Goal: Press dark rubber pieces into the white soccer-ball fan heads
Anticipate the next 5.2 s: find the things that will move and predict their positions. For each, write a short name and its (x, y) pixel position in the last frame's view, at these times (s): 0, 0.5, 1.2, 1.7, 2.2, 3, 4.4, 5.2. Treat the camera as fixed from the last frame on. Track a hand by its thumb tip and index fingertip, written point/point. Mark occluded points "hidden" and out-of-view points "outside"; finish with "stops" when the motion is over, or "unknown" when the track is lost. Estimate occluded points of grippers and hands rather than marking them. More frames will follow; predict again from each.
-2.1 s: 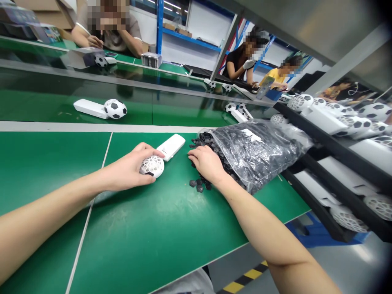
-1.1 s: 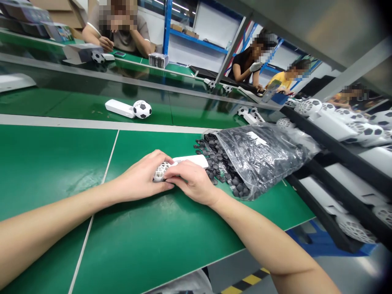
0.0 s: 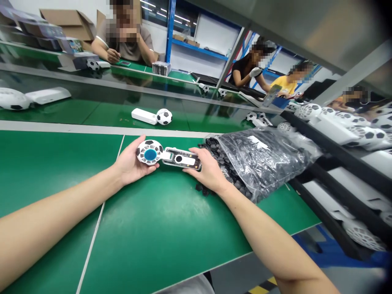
white soccer-ball fan: (168, 156) (167, 157) (149, 140) (126, 111) stops
white soccer-ball fan: (32, 98) (32, 98) (32, 98) (61, 89) (88, 107) (169, 168) (169, 168) (161, 163)
dark rubber piece: hidden hidden hidden hidden hidden (197, 155) (179, 174) (162, 174)
left hand: (150, 136)/(156, 147) (172, 167)/(169, 155) (152, 138)/(151, 139) (105, 98)/(94, 92) (99, 120)/(86, 117) (185, 181)/(173, 157) (178, 179)/(177, 159) (156, 168)/(179, 157)
right hand: (186, 169)/(188, 150) (171, 188)/(178, 157) (178, 183)/(174, 164) (199, 163)/(199, 154) (205, 161)/(201, 162) (199, 159)/(195, 156) (177, 175)/(178, 158) (200, 157)/(197, 156)

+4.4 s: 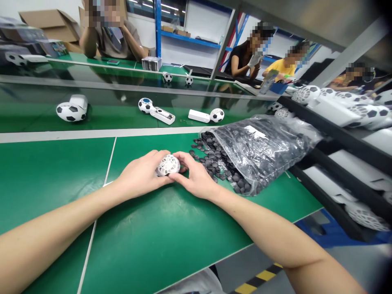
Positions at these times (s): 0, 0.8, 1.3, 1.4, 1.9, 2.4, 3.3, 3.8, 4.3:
white soccer-ball fan: (159, 169) (150, 165) (152, 164) (152, 164) (151, 162) (151, 163) (154, 162) (164, 161) (166, 162)
dark rubber piece: (174, 173) (157, 174) (156, 175) (156, 175) (156, 174) (156, 175) hidden hidden hidden
dark rubber piece: hidden hidden (173, 175) (170, 176) (167, 175) (168, 175) (165, 180) (160, 180) (158, 179)
dark rubber piece: hidden hidden hidden hidden hidden hidden hidden (197, 156) (178, 171)
left hand: (173, 178)/(171, 158) (151, 169)/(173, 155) (170, 188)/(172, 156) (175, 187)/(171, 158) (176, 181)/(172, 162) (175, 182)/(171, 163) (176, 188)/(173, 164) (171, 187)/(178, 164) (171, 186)/(179, 166)
right hand: (172, 174)/(171, 156) (196, 153)/(193, 152) (175, 176)/(175, 176) (172, 176)/(174, 176) (169, 176)/(167, 157) (170, 177)/(168, 158) (192, 151)/(190, 149) (195, 160)/(196, 158) (181, 172)/(178, 170)

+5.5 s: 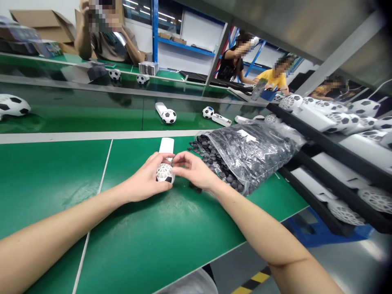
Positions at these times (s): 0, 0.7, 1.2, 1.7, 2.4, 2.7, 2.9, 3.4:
white soccer-ball fan: (165, 162) (168, 159) (171, 163) (172, 164) (172, 165) (170, 165) (168, 165) (149, 108)
dark rubber piece: (169, 179) (157, 173) (154, 174) (151, 174) (153, 175) (152, 173) (145, 172) hidden
dark rubber piece: hidden hidden (188, 157) (170, 172) (166, 175) (165, 173) (158, 174) hidden
left hand: (169, 182)/(174, 157) (165, 179)/(168, 160) (161, 181)/(172, 162) (164, 179)/(169, 162) (166, 177)/(169, 164) (165, 179)/(169, 164) (151, 181)/(165, 161) (154, 120)/(144, 108)
right hand: (173, 167)/(177, 160) (197, 167)/(196, 167) (189, 160)/(185, 157) (176, 172)/(170, 176) (165, 173)/(172, 169) (167, 168)/(175, 166) (183, 155)/(187, 156) (192, 187)/(187, 169)

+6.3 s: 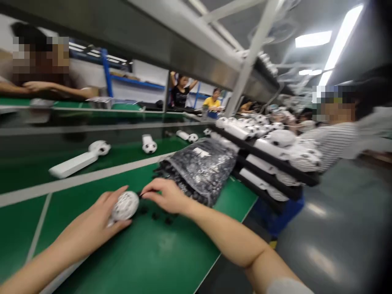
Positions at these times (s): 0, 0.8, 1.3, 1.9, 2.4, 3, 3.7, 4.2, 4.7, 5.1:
white soccer-ball fan: (113, 218) (105, 231) (96, 235) (91, 218) (93, 221) (95, 221) (97, 207) (113, 208) stops
dark rubber piece: (140, 195) (127, 220) (123, 217) (109, 223) (107, 230) (110, 230) hidden hidden hidden hidden
dark rubber piece: hidden hidden hidden hidden (128, 220) (125, 223) (112, 222) (110, 233) stops
dark rubber piece: hidden hidden hidden hidden hidden hidden hidden hidden (147, 198) (129, 221)
left hand: (131, 209)/(130, 187) (131, 223)/(131, 195) (117, 224)/(120, 196) (99, 220)/(124, 194) (125, 234)/(126, 195) (132, 225)/(129, 206) (121, 227)/(122, 200) (118, 238)/(132, 207) (126, 234)/(133, 205) (123, 237)/(134, 208)
right hand: (142, 197)/(141, 197) (130, 221)/(128, 198) (142, 199)/(143, 198) (142, 213)/(141, 214) (132, 219)/(131, 219) (126, 225)/(125, 204) (139, 204)/(132, 200) (151, 197)/(147, 195) (149, 199)/(145, 200) (132, 221)/(133, 220)

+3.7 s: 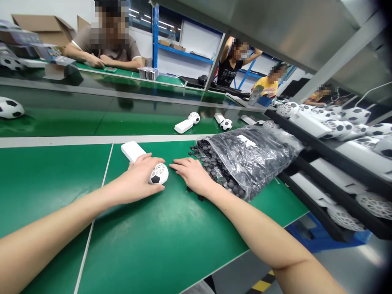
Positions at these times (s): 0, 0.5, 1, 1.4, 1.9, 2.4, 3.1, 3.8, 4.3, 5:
white soccer-ball fan: (146, 163) (158, 168) (159, 167) (160, 168) (160, 167) (160, 162) (170, 167) (175, 173) stops
dark rubber piece: (156, 179) (154, 187) (154, 185) (155, 186) (155, 185) hidden hidden hidden hidden hidden
dark rubber piece: hidden hidden (185, 169) (172, 183) (168, 183) (163, 179) (155, 180) (154, 184) stops
left hand: (163, 185)/(163, 164) (161, 194)/(172, 173) (167, 193)/(173, 171) (164, 194)/(175, 174) (172, 189)/(175, 173) (165, 184)/(170, 167) (163, 186)/(169, 166) (162, 190)/(172, 170) (170, 188)/(172, 173) (169, 188)/(171, 173)
right hand: (177, 172)/(170, 167) (188, 169)/(185, 166) (187, 170)/(184, 170) (175, 184)/(175, 184) (170, 184)/(173, 181) (190, 157)/(191, 157) (192, 175)/(189, 172) (177, 183)/(169, 186) (169, 186)/(173, 182) (169, 181)/(175, 179)

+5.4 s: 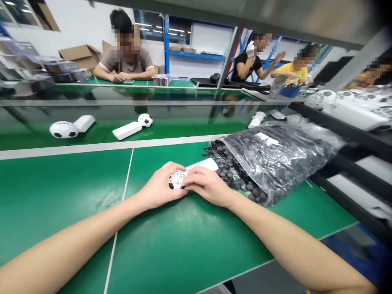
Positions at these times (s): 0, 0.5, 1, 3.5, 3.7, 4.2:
white soccer-ball fan: (189, 174) (189, 174) (189, 174) (209, 122) stops
white soccer-ball fan: (72, 127) (72, 127) (72, 127) (151, 170) (160, 181) (168, 174)
left hand: (185, 190)/(187, 173) (183, 192)/(185, 171) (184, 191)/(185, 171) (154, 192)/(168, 175) (176, 208)/(175, 181) (191, 183)/(180, 164)
right hand: (186, 185)/(184, 186) (185, 187)/(181, 187) (187, 185)/(184, 188) (218, 166)/(211, 166) (209, 165)/(205, 165) (205, 163)/(202, 162)

